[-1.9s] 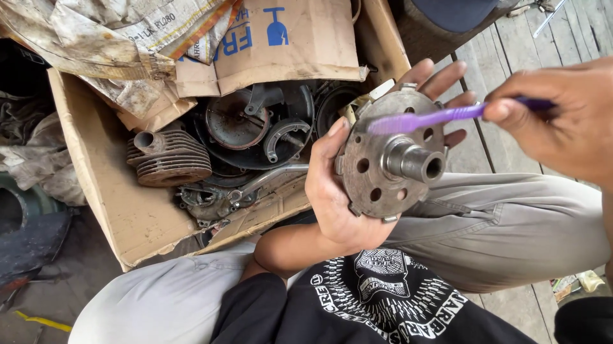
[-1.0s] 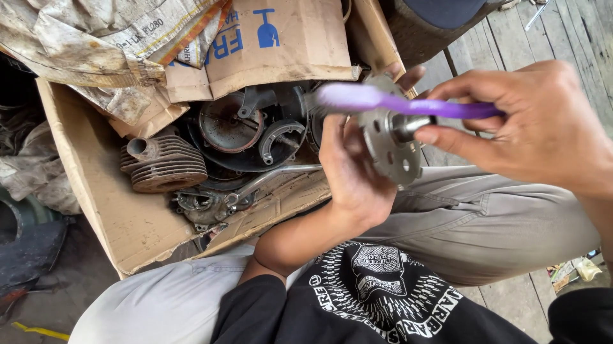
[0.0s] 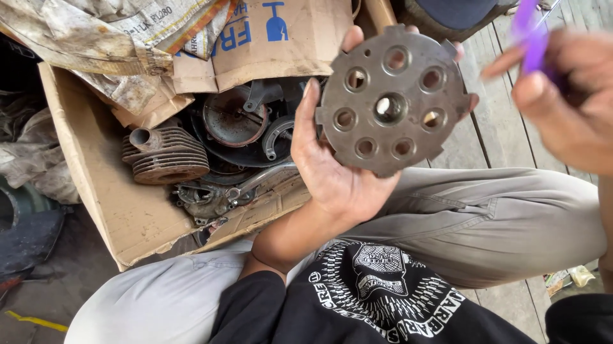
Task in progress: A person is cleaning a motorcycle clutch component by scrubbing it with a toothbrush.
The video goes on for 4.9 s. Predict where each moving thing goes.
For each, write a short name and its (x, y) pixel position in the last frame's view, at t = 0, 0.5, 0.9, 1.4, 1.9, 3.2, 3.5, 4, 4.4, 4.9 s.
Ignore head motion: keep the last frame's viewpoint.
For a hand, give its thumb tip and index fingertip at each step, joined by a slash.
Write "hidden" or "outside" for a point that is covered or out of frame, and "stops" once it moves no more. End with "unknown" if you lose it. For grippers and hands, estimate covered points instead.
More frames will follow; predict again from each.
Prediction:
round metal clutch plate with holes: (393, 101) (354, 106) (347, 107) (353, 110) (363, 116) (342, 107) (329, 106) (316, 104) stops
purple toothbrush: (534, 46) (411, 139) (426, 97) (393, 165) (433, 69) (428, 85) (424, 108) (433, 73) (399, 153) (433, 86)
left hand: (316, 81)/(361, 33) (279, 120)/(293, 95) (275, 121)/(287, 96) (276, 139)/(290, 104) (293, 123)/(320, 97) (270, 119)/(289, 99) (259, 135)/(264, 107) (312, 139)/(245, 133) (264, 83)/(198, 73) (245, 123)/(265, 90)
right hand: (524, 84)/(484, 78) (446, 129)/(445, 138) (462, 93)/(456, 107) (422, 162)/(448, 161) (470, 83)/(478, 110) (469, 87)/(460, 110) (426, 153)/(447, 158) (432, 156)/(448, 167) (439, 152)/(450, 165) (471, 97)/(474, 120)

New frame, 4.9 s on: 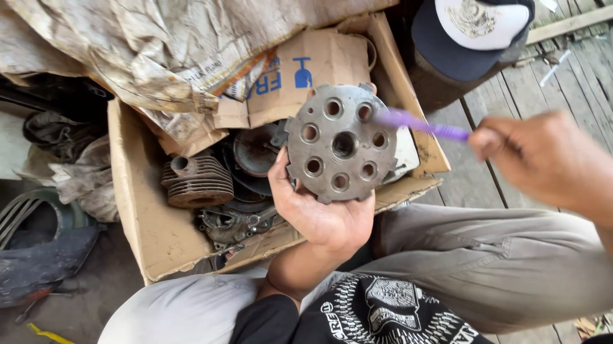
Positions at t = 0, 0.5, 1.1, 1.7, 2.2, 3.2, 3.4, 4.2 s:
round metal clutch plate with holes: (341, 143) (341, 142) (334, 140) (325, 144) (322, 146) (314, 152) stops
purple toothbrush: (443, 131) (437, 142) (447, 113) (429, 151) (428, 161) (414, 178) (431, 145) (420, 168)
left hand: (281, 155)/(298, 129) (281, 153)/(300, 120) (275, 153)/(293, 122) (265, 161)/(285, 124) (261, 174)/(275, 138) (256, 178)/(273, 115) (254, 180)/(273, 108) (255, 183)/(264, 141)
right hand: (477, 142)/(482, 161) (477, 153)/(473, 165) (481, 130)/(492, 145) (465, 155)/(473, 172) (447, 189)/(467, 201) (451, 166)/(464, 180) (464, 153)/(472, 168) (453, 169)/(475, 193)

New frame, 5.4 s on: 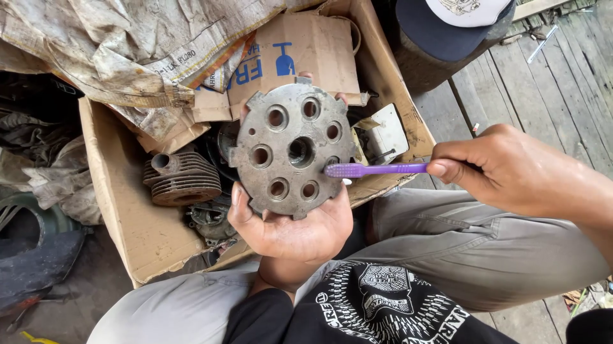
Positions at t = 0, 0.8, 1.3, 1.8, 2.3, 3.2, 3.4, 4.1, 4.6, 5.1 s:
round metal clutch plate with holes: (295, 150) (291, 151) (292, 155) (295, 157) (297, 158) (292, 156) (297, 155) (304, 158) (307, 156) (308, 154)
purple toothbrush: (402, 168) (401, 169) (402, 177) (399, 181) (398, 170) (397, 168) (393, 184) (412, 143) (411, 137) (393, 174)
left hand: (226, 177)/(235, 116) (235, 189)/(250, 106) (232, 194)/(246, 106) (233, 196)/(247, 110) (234, 196)/(260, 108) (231, 194)/(242, 108) (235, 192)/(247, 110) (241, 197)/(255, 111) (247, 193)/(259, 146) (245, 188)/(257, 137)
right hand: (436, 167)/(450, 180) (436, 171)/(453, 187) (431, 176)/(456, 189) (425, 181)/(452, 193) (429, 172)/(441, 186) (432, 167)/(444, 179) (423, 179)/(451, 188) (435, 154)/(448, 168) (433, 155)/(442, 175) (439, 144)/(454, 165)

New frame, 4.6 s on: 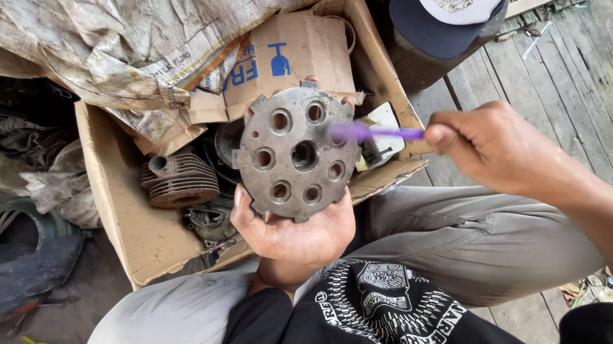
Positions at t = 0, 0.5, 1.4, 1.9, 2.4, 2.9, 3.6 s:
purple toothbrush: (402, 133) (386, 170) (403, 143) (384, 192) (406, 138) (396, 163) (405, 136)
left hand: (239, 190)/(251, 143) (236, 185)/(249, 135) (250, 192)/(224, 174) (330, 182)/(231, 193) (237, 189)/(245, 147) (237, 187)/(257, 108) (236, 187)/(260, 110)
right hand: (424, 150)/(433, 170) (430, 140)/(445, 160) (434, 133)/(451, 157) (417, 179)/(433, 191) (436, 149)/(453, 168) (428, 163)/(442, 175) (433, 145)/(443, 167)

